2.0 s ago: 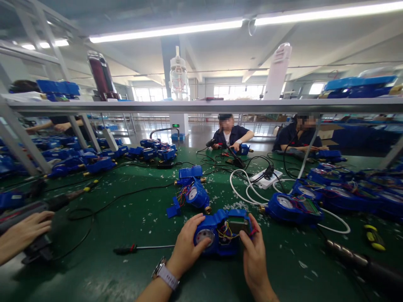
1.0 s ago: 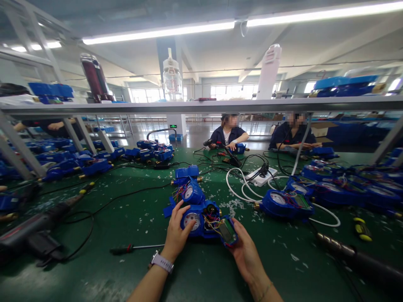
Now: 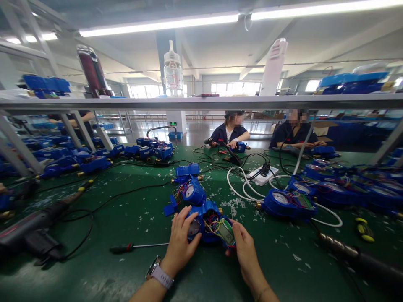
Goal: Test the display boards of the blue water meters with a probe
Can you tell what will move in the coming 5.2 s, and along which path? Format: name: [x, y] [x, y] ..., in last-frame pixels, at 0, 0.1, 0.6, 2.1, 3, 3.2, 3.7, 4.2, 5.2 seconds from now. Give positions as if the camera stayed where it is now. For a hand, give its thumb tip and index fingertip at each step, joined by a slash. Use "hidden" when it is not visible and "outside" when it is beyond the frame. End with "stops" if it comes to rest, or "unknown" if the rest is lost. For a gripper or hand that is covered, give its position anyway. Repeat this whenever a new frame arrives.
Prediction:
green LCD display board in blue holder: [227, 232] [226, 232] [227, 231] [200, 247] [198, 247] [201, 248] [199, 243] [192, 239] [205, 250]
left hand: [195, 231]/[197, 214] [195, 230]/[197, 214] [207, 253]/[213, 252] [196, 225]/[203, 226] [194, 228]/[204, 225] [194, 232]/[204, 226] [200, 247]/[207, 228] [185, 230]/[201, 220] [197, 255]/[201, 227]
right hand: [232, 222]/[228, 221] [231, 223]/[227, 221] [236, 222]/[228, 221] [204, 261]/[199, 240] [200, 266]/[198, 250] [212, 247]/[200, 250] [209, 255]/[201, 245] [213, 244]/[209, 245] [214, 238]/[210, 233]

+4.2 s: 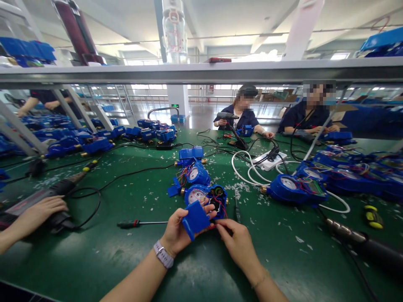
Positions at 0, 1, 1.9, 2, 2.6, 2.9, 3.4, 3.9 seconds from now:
green LCD display board in blue holder: [196, 220] [210, 231] [218, 229] [220, 227] [219, 227] [219, 227] [217, 221] [218, 226]
left hand: [190, 211]/[206, 202] [202, 234]/[205, 208] [208, 236]/[210, 209] [208, 233]/[211, 210] [206, 231]/[212, 215] [204, 229]/[209, 220] [201, 222]/[206, 207] [203, 224]/[209, 211]
right hand: [218, 225]/[213, 225] [219, 220]/[215, 215] [222, 219]/[221, 207] [223, 218]/[222, 208] [222, 221]/[221, 208] [224, 230]/[221, 208] [225, 224]/[221, 204] [228, 221]/[220, 209]

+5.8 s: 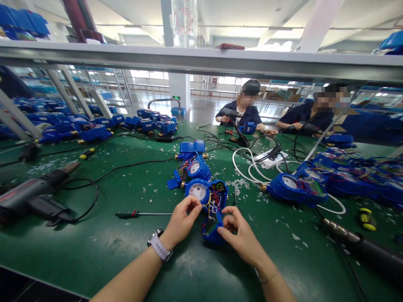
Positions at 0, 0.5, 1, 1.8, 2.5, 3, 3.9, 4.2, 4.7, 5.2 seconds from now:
green LCD display board in blue holder: [214, 229] [212, 227] [212, 226] [221, 222] stops
left hand: [201, 205]/[200, 208] [204, 215]/[204, 220] [204, 210]/[206, 216] [206, 217]/[212, 215] [207, 216]/[204, 223] [208, 213]/[195, 224] [208, 209]/[209, 221] [207, 213]/[207, 223] [205, 218]/[210, 225] [202, 220]/[205, 231]
right hand: [219, 227]/[222, 215] [221, 226]/[217, 213] [224, 227]/[218, 213] [229, 215]/[225, 209] [229, 214]/[225, 211] [227, 216]/[226, 213] [230, 210]/[227, 210] [229, 211]/[227, 210] stops

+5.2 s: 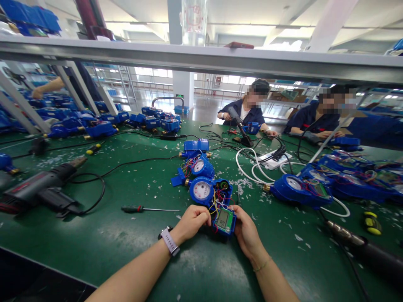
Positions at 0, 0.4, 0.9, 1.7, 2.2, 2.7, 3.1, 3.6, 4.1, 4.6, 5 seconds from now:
left hand: [206, 217]/[209, 228] [211, 210]/[207, 227] [207, 213]/[212, 225] [206, 214]/[213, 223] [206, 215]/[207, 227] [210, 212]/[207, 227] [208, 215]/[211, 226] [207, 217]/[213, 225] [207, 215]/[211, 227] [210, 211]/[210, 212] [220, 240]/[209, 222]

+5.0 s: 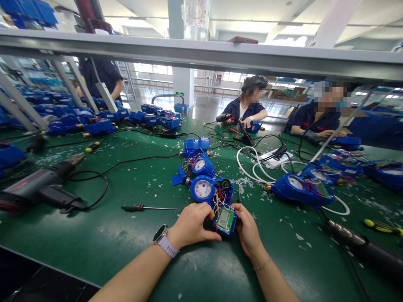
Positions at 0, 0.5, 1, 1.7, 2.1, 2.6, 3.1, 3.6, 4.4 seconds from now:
green LCD display board in blue holder: [226, 220] [227, 220] [229, 217] [230, 215] stops
left hand: [221, 239]/[210, 221] [216, 228]/[213, 225] [216, 223]/[217, 222] [222, 227]/[215, 226] [222, 226]/[213, 227] [220, 220]/[219, 226] [220, 220]/[217, 228] [219, 220]/[215, 224] [216, 214]/[213, 215]
right hand: [234, 211]/[231, 209] [238, 212]/[233, 209] [242, 211]/[237, 208] [240, 209]/[237, 205] [238, 209]/[236, 205] [242, 208]/[239, 205] stops

